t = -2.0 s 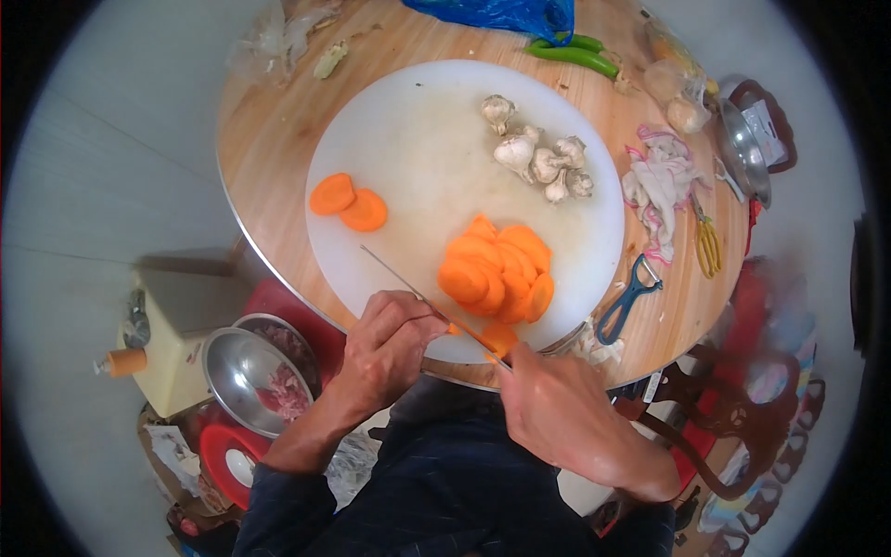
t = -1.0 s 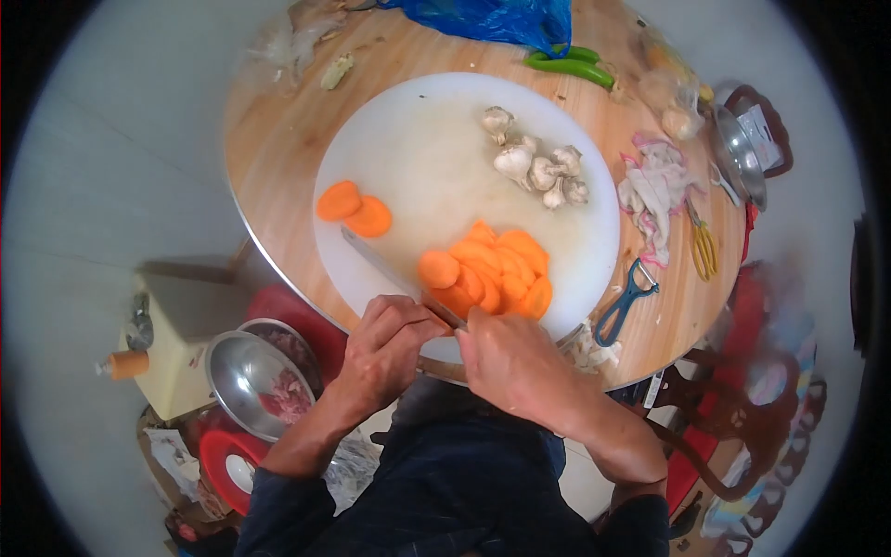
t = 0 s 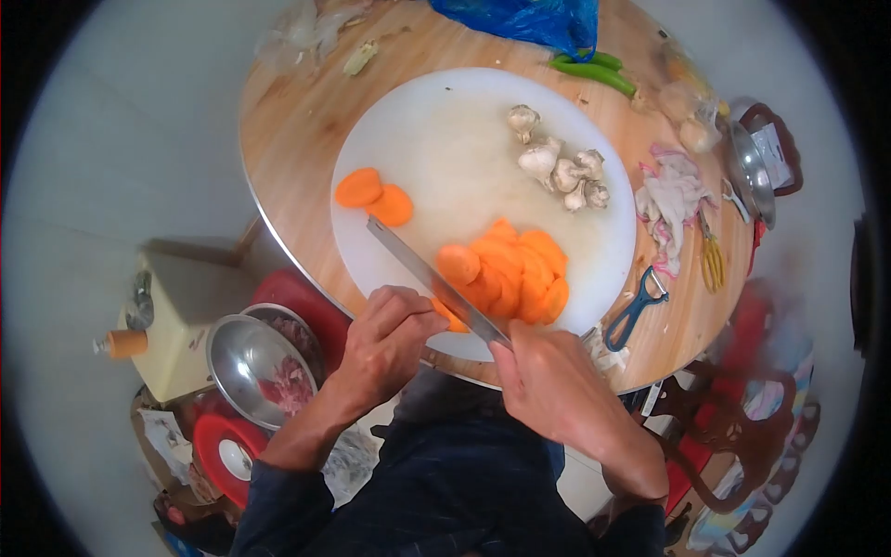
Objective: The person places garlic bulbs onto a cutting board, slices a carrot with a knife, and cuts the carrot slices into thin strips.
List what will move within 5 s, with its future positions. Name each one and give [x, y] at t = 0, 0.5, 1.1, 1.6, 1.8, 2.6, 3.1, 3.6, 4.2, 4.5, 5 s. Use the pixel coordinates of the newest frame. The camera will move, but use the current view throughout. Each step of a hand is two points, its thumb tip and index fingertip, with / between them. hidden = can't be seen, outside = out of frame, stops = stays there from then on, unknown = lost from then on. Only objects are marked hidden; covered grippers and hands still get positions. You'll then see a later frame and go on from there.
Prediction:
steel cleaver with dark red handle: [433, 278] [414, 277] [504, 246] [539, 245] [570, 232] [633, 251] [629, 280] [640, 267] [622, 232] stops
tapered carrot end piece: [445, 317] [445, 322] [404, 284] [304, 171] [295, 127] [314, 139] stops
single carrot slice: [513, 341] [513, 341] [513, 341] [513, 341] [513, 341] [512, 349] [490, 319] hidden hidden hidden hidden
left hand: [422, 330]/[438, 321] [425, 329]/[440, 320] [416, 308]/[396, 266] [310, 172]/[315, 152] [304, 137]/[289, 116] [508, 372]/[533, 333] [489, 340]/[518, 323] [504, 301]/[510, 244] [501, 310]/[505, 267] [487, 333]/[494, 234] [433, 315]/[449, 231]
right hand: [495, 349]/[514, 358] [470, 342]/[491, 349] [539, 339]/[538, 328] [566, 343]/[556, 320] [584, 335]/[573, 327] [623, 327]/[616, 328] [624, 350]/[615, 349] [624, 334]/[632, 308] [608, 298]/[640, 269] [610, 294]/[641, 262] [568, 322]/[588, 273]

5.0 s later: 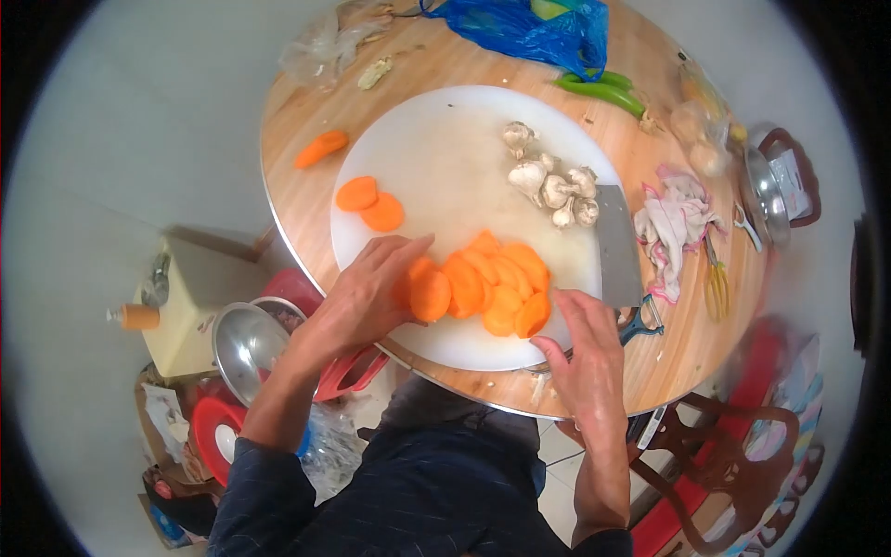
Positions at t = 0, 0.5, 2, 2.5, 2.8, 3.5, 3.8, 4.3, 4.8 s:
stack of oval carrot slices: [512, 285] [512, 290] [502, 274] [513, 280] [511, 291] [500, 290] [500, 291] [496, 293] [485, 294]
pile of round carrot slices: [440, 288] [451, 291] [416, 241] [393, 238] stops
left hand: [413, 318]/[430, 239] [454, 332]/[473, 254] [431, 262]/[443, 205] [511, 326]/[506, 240] [511, 329]/[516, 251] [501, 309]/[515, 271] [509, 307]/[521, 260] [514, 321]/[518, 258] [495, 331]/[493, 252]
right hand: [545, 337]/[566, 288] [533, 342]/[546, 322] [507, 305]/[535, 289] [517, 314]/[531, 284] [547, 289]/[545, 265] [549, 303]/[553, 294] [545, 287]/[548, 283] [542, 290]/[540, 280] [587, 346]/[621, 306]

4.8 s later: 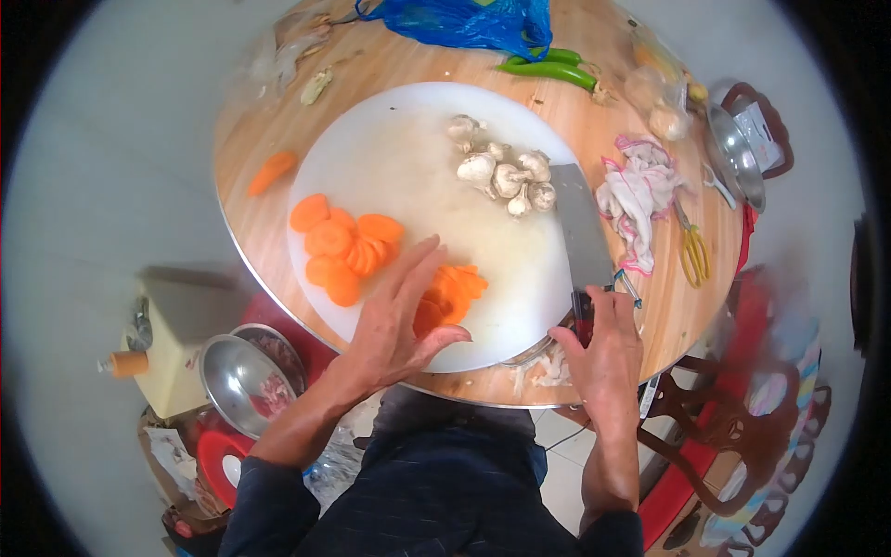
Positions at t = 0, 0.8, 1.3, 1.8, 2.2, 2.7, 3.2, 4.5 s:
steel cleaver with dark red handle: [582, 227] [517, 270] [486, 297] [511, 279] [463, 280] [470, 293] [449, 272] [450, 275]
left hand: [462, 332]/[446, 254] [471, 326]/[459, 266] [473, 323]/[450, 270] [463, 319]/[450, 273] [451, 312]/[467, 290] [445, 311]/[464, 286] [444, 305]/[462, 286] [441, 311]/[456, 290]
right hand: [560, 333]/[590, 288] [555, 356]/[563, 327] [543, 382]/[545, 353] [553, 356]/[564, 342] [527, 354]/[526, 324] [533, 375]/[536, 346] [518, 356]/[520, 334] [516, 356]/[519, 347]

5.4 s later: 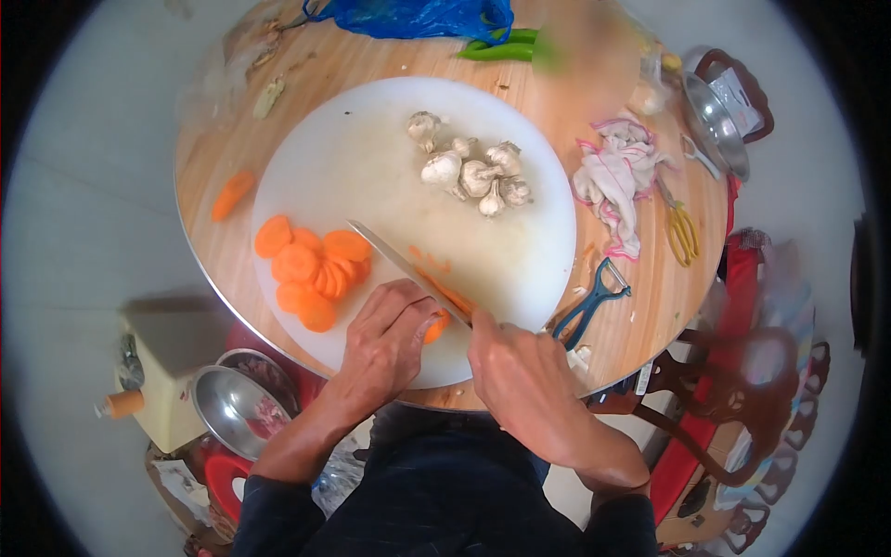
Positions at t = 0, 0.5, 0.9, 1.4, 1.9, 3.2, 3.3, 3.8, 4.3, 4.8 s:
steel cleaver with dark red handle: [411, 273] [439, 270] [443, 273] [441, 281] [448, 296] [434, 274] [439, 286] [421, 265] [426, 260] [430, 262]
stack of oval carrot slices: [436, 320] [446, 318] [446, 317] [451, 322] [449, 328] [450, 329] [451, 331] [448, 328] [435, 316] [442, 312]
left hand: [429, 322]/[433, 307] [444, 322]/[451, 304] [460, 339]/[449, 307] [446, 325]/[452, 306] [442, 320]/[450, 304] [446, 319]/[450, 310] [446, 320]/[451, 311] [444, 324]/[446, 313] [446, 342]/[429, 293] [431, 325]/[444, 312]
right hand: [488, 352]/[490, 336] [504, 348]/[510, 343] [511, 345]/[519, 345] [513, 351]/[525, 351] [516, 376]/[527, 365] [509, 362]/[516, 352] [518, 375]/[526, 363] [493, 345]/[499, 337] [490, 337]/[502, 337] [494, 337]/[505, 339]

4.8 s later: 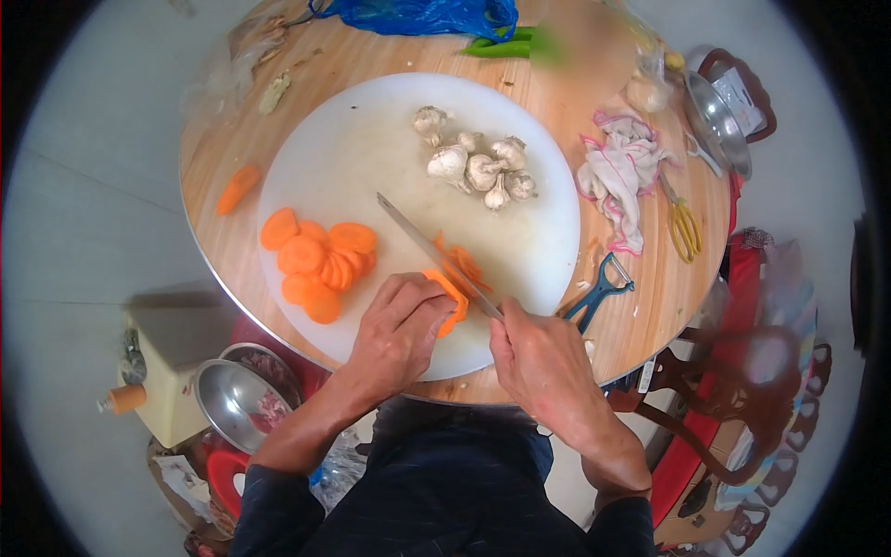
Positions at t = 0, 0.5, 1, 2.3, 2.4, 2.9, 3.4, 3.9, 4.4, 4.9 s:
steel cleaver with dark red handle: [436, 253] [441, 276] [434, 275] [430, 244] [433, 256] [419, 256] [438, 282] [420, 258] [458, 265] [445, 269]
stack of oval carrot slices: [447, 304] [449, 312] [448, 316] [447, 312] [447, 315] [447, 318] [445, 319] [444, 324] [444, 311] [456, 307]
left hand: [436, 317]/[450, 303] [436, 319]/[449, 300] [436, 319]/[449, 300] [441, 311]/[446, 300] [441, 313]/[446, 304] [442, 311]/[447, 303] [439, 315]/[443, 306] [442, 319]/[445, 306] [454, 335]/[452, 304] [448, 312]/[452, 303]
right hand: [499, 328]/[510, 331] [506, 359]/[519, 354] [505, 358]/[515, 349] [494, 329]/[504, 325] [502, 346]/[511, 343] [483, 341]/[494, 334] [506, 368]/[516, 364] [487, 340]/[492, 330] [516, 334]/[529, 336] [515, 333]/[530, 334]

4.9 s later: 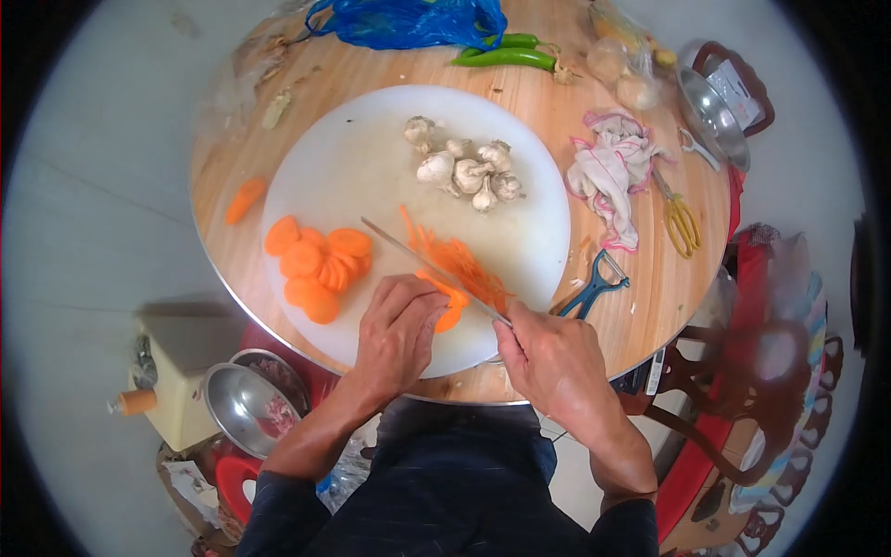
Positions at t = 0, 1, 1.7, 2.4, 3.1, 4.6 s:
steel cleaver with dark red handle: [432, 267] [422, 252] [408, 248] [412, 262] [424, 271] [417, 252]
right hand: [501, 328]/[517, 329] [489, 321]/[499, 319] [476, 313]/[487, 313] [478, 331]/[492, 331] [501, 348]/[511, 346] [469, 314]/[489, 320]

